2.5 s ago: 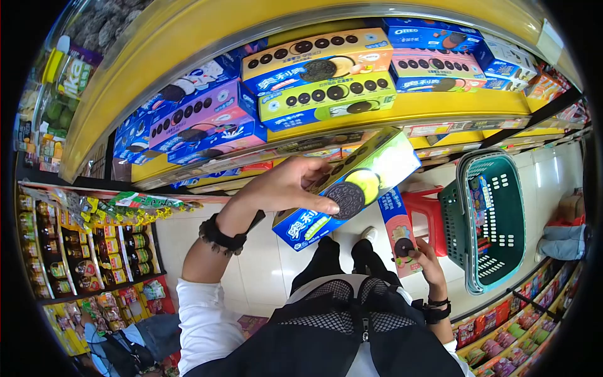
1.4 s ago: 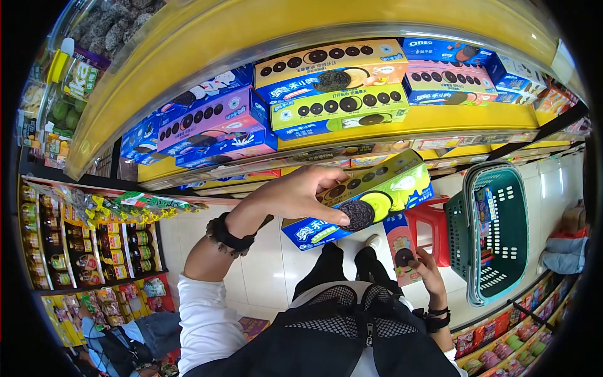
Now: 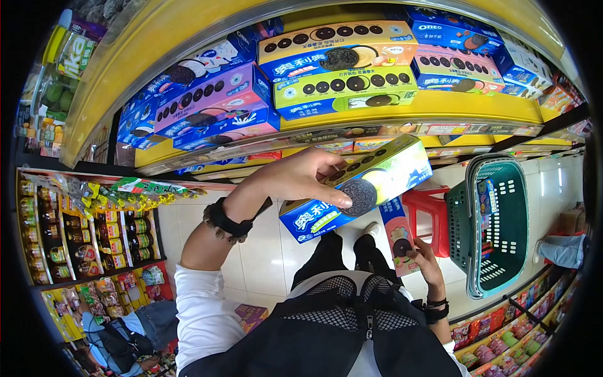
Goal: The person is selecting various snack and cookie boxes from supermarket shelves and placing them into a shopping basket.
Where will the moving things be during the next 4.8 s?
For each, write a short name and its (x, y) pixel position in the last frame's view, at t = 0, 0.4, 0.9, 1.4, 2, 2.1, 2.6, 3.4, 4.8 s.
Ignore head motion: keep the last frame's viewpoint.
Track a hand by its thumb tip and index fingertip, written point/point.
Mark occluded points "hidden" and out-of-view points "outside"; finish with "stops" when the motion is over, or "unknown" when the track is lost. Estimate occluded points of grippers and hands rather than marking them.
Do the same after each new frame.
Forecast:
green and blue Oreo box: (356, 189) (356, 150) (370, 161) (380, 204) (391, 213) (391, 212) (388, 226) (396, 210) (361, 124)
pink and blue Oreo box: (399, 236) (396, 229) (398, 233) (399, 237) (382, 184) (379, 184) (381, 189) (393, 176) (407, 205)
left hand: (348, 206)/(354, 176) (342, 177)/(339, 131) (355, 190)/(357, 142) (373, 240)/(384, 192) (386, 229)/(400, 190) (384, 230)/(391, 191) (378, 234)/(396, 204) (401, 219)/(410, 199) (345, 172)/(341, 103)

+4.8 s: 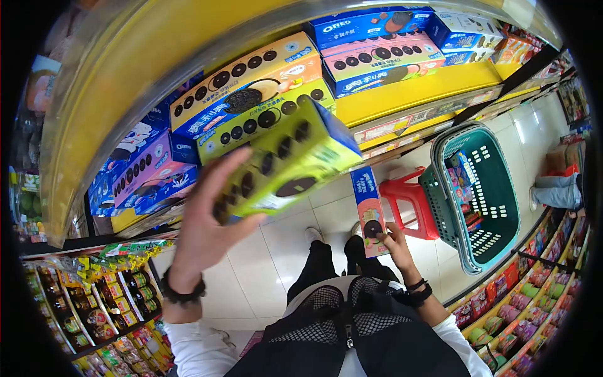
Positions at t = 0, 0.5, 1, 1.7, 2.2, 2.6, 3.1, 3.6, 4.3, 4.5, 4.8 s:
green and blue Oreo box: (278, 162) (266, 103) (272, 101) (268, 97) (263, 99) (259, 103) stops
pink and blue Oreo box: (369, 211) (369, 212) (370, 210) (371, 209) (370, 209) (375, 212) (374, 235) (366, 225) (371, 228) (376, 228) (386, 224)
left hand: (266, 220)/(244, 154) (231, 155)/(223, 87) (241, 138)/(243, 83) (237, 131)/(234, 71) (230, 135)/(226, 75) (247, 189)/(230, 145) (335, 227)/(330, 193) (322, 231)/(315, 214) (327, 238)/(318, 224) (332, 237)/(323, 222) (344, 232)/(336, 215)
right hand: (379, 235)/(377, 228) (379, 235)/(378, 227) (380, 231)/(380, 225) (382, 230)/(381, 224) (381, 230)/(381, 223) (391, 236)/(385, 224) (415, 259)/(398, 233) (419, 230)/(407, 209) (419, 226)/(410, 208) (424, 225)/(415, 208) (435, 218)/(423, 204)

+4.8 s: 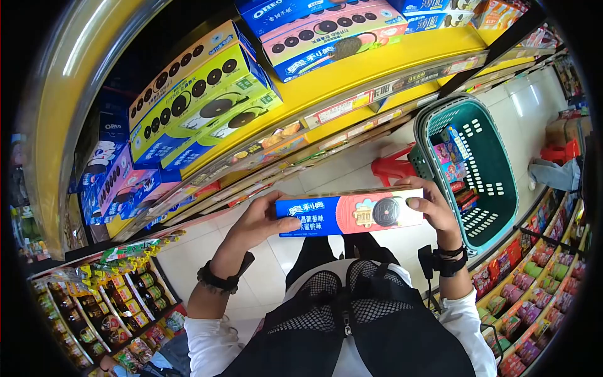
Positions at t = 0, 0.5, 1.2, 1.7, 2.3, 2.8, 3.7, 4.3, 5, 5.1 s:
pink and blue Oreo box: (350, 213) (366, 216) (371, 207) (388, 192) (403, 225) (410, 211) (364, 18) (357, 26) (369, 33) (370, 34)
left hand: (299, 224)/(296, 205) (320, 251)/(310, 213) (327, 245)/(323, 205) (367, 245)/(369, 219) (384, 208)/(381, 181) (386, 228)/(384, 196) (337, 37)/outside (326, 27)/(295, 7) (331, 39)/(310, 17) (346, 46)/(322, 20)
right hand: (408, 204)/(396, 188) (431, 174)/(405, 174) (431, 188)/(413, 167) (405, 200)/(397, 168) (417, 245)/(397, 205) (434, 224)/(427, 191) (463, 155)/(459, 157) (452, 160)/(447, 162) (439, 163)/(436, 163) (440, 162)/(436, 163)

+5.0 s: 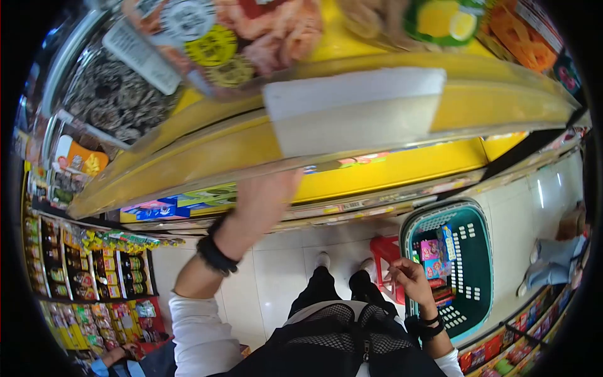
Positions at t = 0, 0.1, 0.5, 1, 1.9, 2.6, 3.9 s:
pink and blue Oreo box: (339, 163) (338, 166) (327, 136) stops
blue fish cracker box: (448, 243) (448, 243) (448, 243) (449, 243) (447, 268) (414, 254) (381, 273)
green fish cracker box: (416, 255) (416, 255) (416, 255) (416, 255) (416, 255) hidden (409, 300)
left hand: (302, 168)/(290, 146) (311, 176)/(297, 152) (314, 198)/(310, 164) (390, 245)/(400, 233) (441, 268)/(443, 237) (403, 252)/(400, 233) (387, 269)/(391, 253)
right hand: (393, 271)/(390, 270) (393, 270)/(391, 270) (420, 268)/(416, 269) (446, 261)/(459, 258) (465, 280)/(462, 265) (410, 276)/(422, 271) (414, 317)/(410, 290)

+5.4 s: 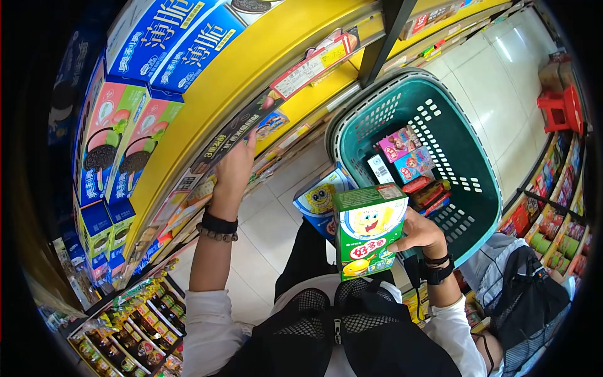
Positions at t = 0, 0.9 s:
blue fish cracker box: (320, 205) (274, 221)
left hand: (253, 131)/(239, 109) (256, 230)/(249, 199)
right hand: (388, 252)/(370, 215) (375, 251)/(365, 202)

